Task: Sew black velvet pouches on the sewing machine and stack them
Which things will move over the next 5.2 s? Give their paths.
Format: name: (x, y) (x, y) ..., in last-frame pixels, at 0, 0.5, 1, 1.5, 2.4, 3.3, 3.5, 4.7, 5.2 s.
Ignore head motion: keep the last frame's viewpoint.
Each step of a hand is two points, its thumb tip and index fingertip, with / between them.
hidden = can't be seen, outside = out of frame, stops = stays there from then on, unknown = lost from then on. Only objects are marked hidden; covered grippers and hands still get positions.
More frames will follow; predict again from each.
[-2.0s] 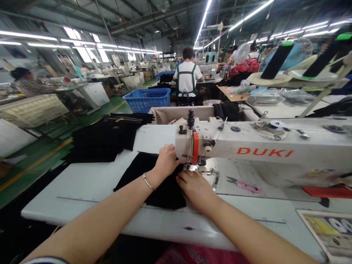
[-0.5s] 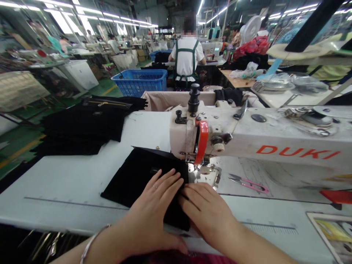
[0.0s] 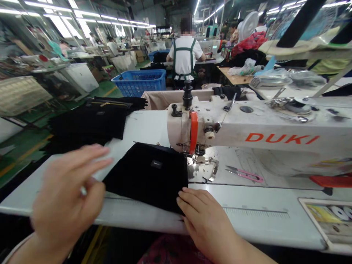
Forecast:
black velvet zip pouch: (151, 177) (152, 176) (151, 177) (152, 175) (153, 164) (155, 163) (154, 157) (157, 140) (146, 189)
left hand: (106, 175)/(119, 155) (165, 210)/(183, 201) (172, 203)/(185, 192) (171, 204)/(190, 197) (178, 191)/(188, 187) (180, 197)/(187, 197) (181, 188)/(186, 189) unknown
right hand: (185, 212)/(175, 201) (197, 164)/(199, 160) (192, 222)/(190, 214) (192, 220)/(185, 217) (191, 207)/(185, 204) (194, 206)/(186, 202) (193, 198)/(185, 192) (193, 172)/(189, 165) (194, 173)/(188, 167)

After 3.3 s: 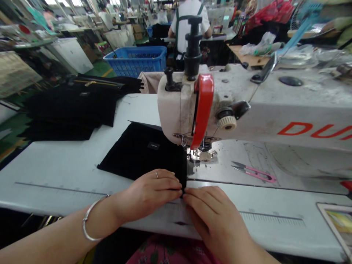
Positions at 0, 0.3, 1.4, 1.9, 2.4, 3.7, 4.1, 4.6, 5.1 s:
black velvet zip pouch: (147, 155) (147, 149) (151, 128) (136, 185) (146, 209) (146, 204) (147, 204) (147, 203) (148, 199)
left hand: (176, 196)/(184, 196) (177, 185)/(184, 186) unknown
right hand: (192, 206)/(183, 201) (191, 197)/(182, 190) (192, 166)/(188, 158) (194, 168)/(187, 160) (194, 176)/(183, 169) (196, 177)/(185, 170) (197, 175)/(188, 168) (193, 176)/(185, 172) (195, 177)/(186, 172)

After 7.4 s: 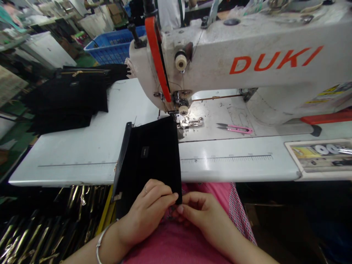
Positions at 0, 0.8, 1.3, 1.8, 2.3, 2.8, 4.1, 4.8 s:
black velvet zip pouch: (150, 161) (149, 163) (148, 158) (149, 141) (147, 124) (148, 114) (134, 140) (138, 147)
left hand: (169, 200)/(178, 198) (168, 200)/(178, 201) (166, 186)/(179, 174) (168, 176)/(177, 174) (167, 155)/(176, 154) (169, 137)/(177, 138) unknown
right hand: (176, 208)/(177, 215) (188, 202)/(182, 200) (179, 192)/(174, 197) (179, 174)/(175, 174) (180, 157)/(175, 154) (182, 143)/(176, 138) (183, 134)/(178, 130) (183, 135)/(178, 132)

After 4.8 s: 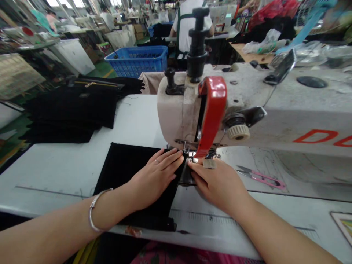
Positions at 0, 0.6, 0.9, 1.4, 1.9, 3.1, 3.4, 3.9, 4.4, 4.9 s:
black velvet zip pouch: (140, 183) (145, 199) (146, 204) (146, 199) (148, 200) (152, 157) (152, 148) (151, 140) (152, 147) (153, 142)
left hand: (174, 174)/(184, 161) (167, 177)/(182, 176) (177, 187)/(187, 183) (180, 185)/(191, 178) (184, 236)/(193, 209) (182, 186)/(188, 176) (184, 173)/(188, 164) (178, 167)/(182, 165) (183, 167)/(186, 169) (184, 159)/(186, 160)
right hand: (195, 173)/(189, 167) (196, 193)/(185, 189) (197, 193)/(194, 195) (199, 195)/(192, 197) (213, 224)/(206, 236) (202, 182)/(187, 172) (202, 176)/(190, 164) (201, 164)/(206, 169) (195, 172)/(189, 172) (198, 166)/(191, 164)

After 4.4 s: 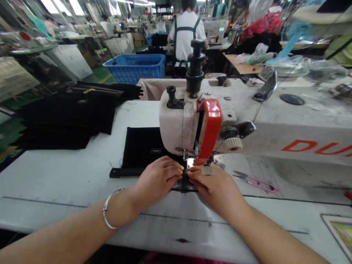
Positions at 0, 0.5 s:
left hand: (182, 173)/(184, 174) (182, 164)/(184, 165)
right hand: (193, 178)/(187, 178) (196, 171)/(190, 169)

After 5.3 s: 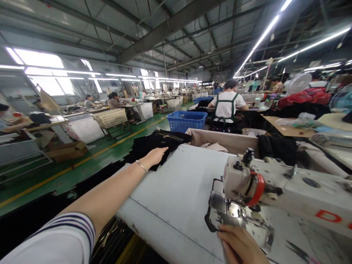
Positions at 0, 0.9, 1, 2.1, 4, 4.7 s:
black velvet zip pouch: (159, 147) (157, 146) (158, 146) (182, 228) (188, 207) (196, 212)
left hand: (168, 154)/(168, 150) (167, 158)/(168, 153) (167, 154)/(167, 149) (198, 225)/(199, 224) (222, 195)/(219, 191) (221, 213)/(229, 209)
right hand: (227, 244)/(219, 237) (227, 243)/(218, 238) (227, 242)/(218, 237) (217, 263)/(213, 252) (222, 227)/(215, 225) (233, 235)/(223, 227)

